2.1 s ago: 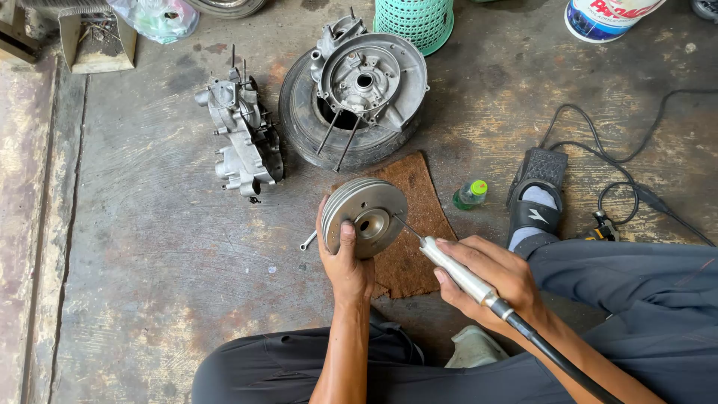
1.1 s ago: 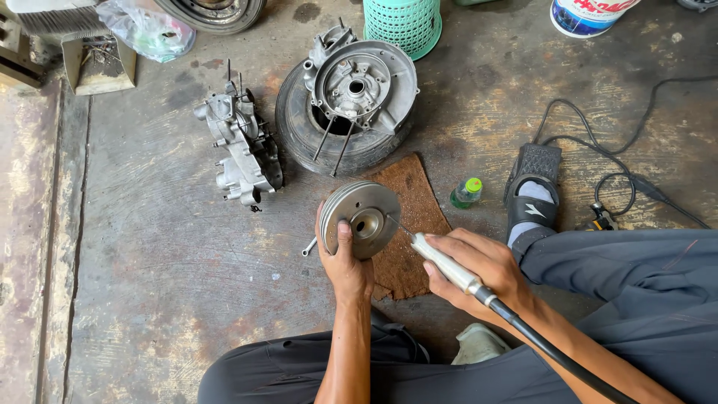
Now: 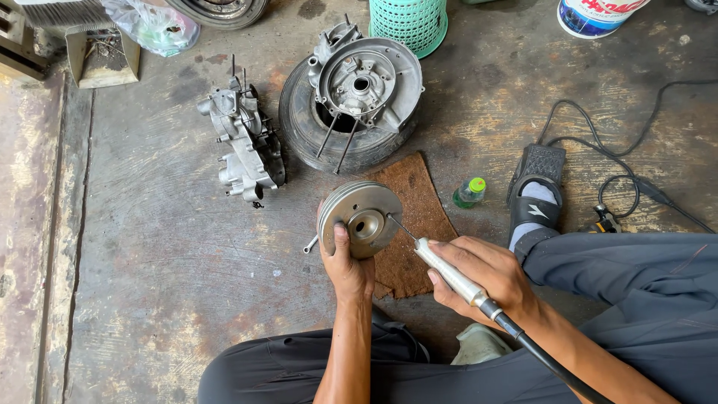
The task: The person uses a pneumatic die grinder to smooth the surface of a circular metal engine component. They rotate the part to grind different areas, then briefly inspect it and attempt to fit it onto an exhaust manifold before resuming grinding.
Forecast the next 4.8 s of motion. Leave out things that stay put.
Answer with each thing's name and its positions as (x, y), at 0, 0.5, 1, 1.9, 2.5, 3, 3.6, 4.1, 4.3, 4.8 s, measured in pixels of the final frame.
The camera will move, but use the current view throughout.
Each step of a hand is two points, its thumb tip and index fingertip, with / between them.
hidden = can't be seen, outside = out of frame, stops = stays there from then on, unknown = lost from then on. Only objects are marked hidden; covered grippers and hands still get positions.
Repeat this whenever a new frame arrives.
silver die grinder with black hose: (451, 272) (447, 273) (445, 271) (445, 270) (449, 265) (449, 265) (453, 267) (471, 262) (479, 253) (492, 240)
left hand: (337, 226)/(325, 211) (340, 225)/(326, 208) (338, 224)/(328, 210) (340, 223)/(332, 211) (343, 223)/(336, 215) (320, 230)/(336, 212) (314, 224)/(344, 205) (311, 223)/(342, 206) (309, 224)/(341, 207) (325, 228)/(349, 218)
right hand: (434, 273)/(427, 248) (431, 275)/(425, 249) (431, 273)/(424, 246) (429, 269)/(423, 245) (433, 266)/(425, 240) (432, 265)/(427, 239) (434, 268)/(429, 246) (448, 259)/(446, 235) (458, 250)/(456, 224) (471, 231)/(472, 210)

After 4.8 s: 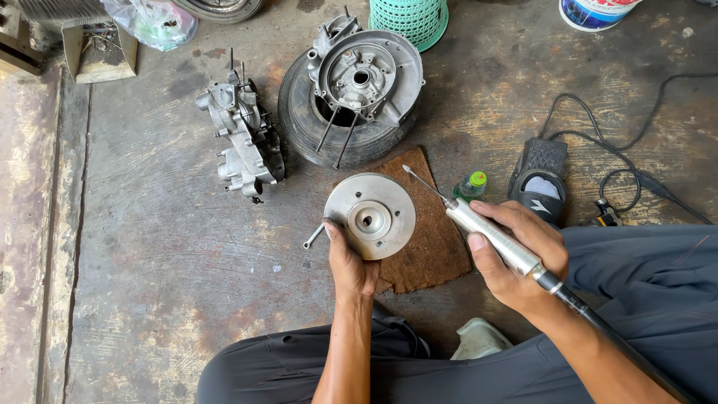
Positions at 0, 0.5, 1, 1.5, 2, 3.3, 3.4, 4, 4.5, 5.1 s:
round finned metal cylinder head: (369, 217) (370, 218) (374, 221) (380, 223) (386, 227) (387, 225) (382, 220) (375, 217) (376, 213) (363, 215)
silver die grinder with black hose: (494, 238) (492, 235) (489, 233) (486, 228) (482, 225) (491, 221) (493, 227) (486, 237) (489, 248) (481, 269)
left hand: (325, 224)/(350, 215) (331, 223)/(355, 218) (337, 226)/(355, 222) (344, 223)/(361, 224) (350, 225)/(364, 226) (355, 229)/(353, 205) (347, 227)/(350, 206) (343, 224)/(333, 198) (348, 228)/(354, 211) (333, 226)/(344, 204)
right hand: (473, 229)/(474, 208) (471, 227)/(473, 206) (470, 229)/(472, 205) (467, 225)/(472, 198) (464, 223)/(469, 195) (472, 218)/(476, 189) (473, 222)/(475, 192) (467, 235)/(471, 209) (468, 244)/(471, 219) (462, 274)/(458, 240)

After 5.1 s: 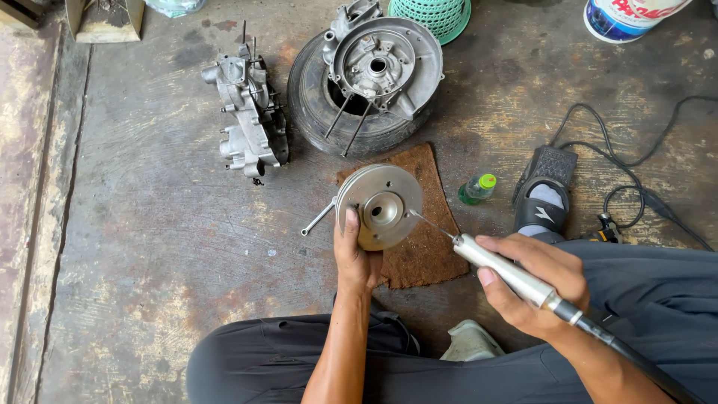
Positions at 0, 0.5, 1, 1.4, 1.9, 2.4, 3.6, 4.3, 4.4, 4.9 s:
silver die grinder with black hose: (505, 270) (479, 276) (470, 275) (466, 280) (464, 283) (461, 284) (461, 279) (466, 274) stops
right hand: (484, 275)/(484, 240) (460, 282)/(458, 248) (452, 282)/(451, 246) (449, 282)/(442, 253) (446, 284)/(440, 257) (443, 283)/(436, 258) (441, 278)/(436, 251) (446, 275)/(441, 248) stops

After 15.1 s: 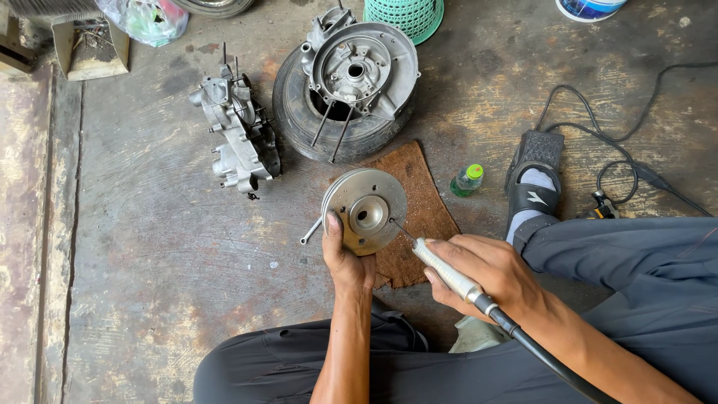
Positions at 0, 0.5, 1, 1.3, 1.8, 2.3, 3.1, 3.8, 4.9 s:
round finned metal cylinder head: (365, 211) (363, 211) (365, 210) (366, 212) (356, 212) (353, 204) (342, 181) (355, 205) (389, 208)
silver die grinder with black hose: (448, 270) (450, 265) (443, 266) (442, 267) (477, 261) (519, 203) (560, 166) (689, 50) (525, 186)
left hand: (327, 216)/(342, 205) (325, 218)/(340, 204) (326, 216)/(342, 202) (327, 216)/(345, 203) (316, 216)/(336, 206) (315, 209)/(337, 193) (357, 189)/(321, 171) (322, 203)/(339, 194) (357, 194)/(373, 200)
right hand: (430, 273)/(421, 246) (433, 269)/(422, 243) (427, 271)/(418, 243) (426, 270)/(417, 244) (457, 265)/(448, 239) (499, 206)/(490, 172) (550, 164)/(535, 141) outside/(671, 21) (534, 174)/(527, 187)

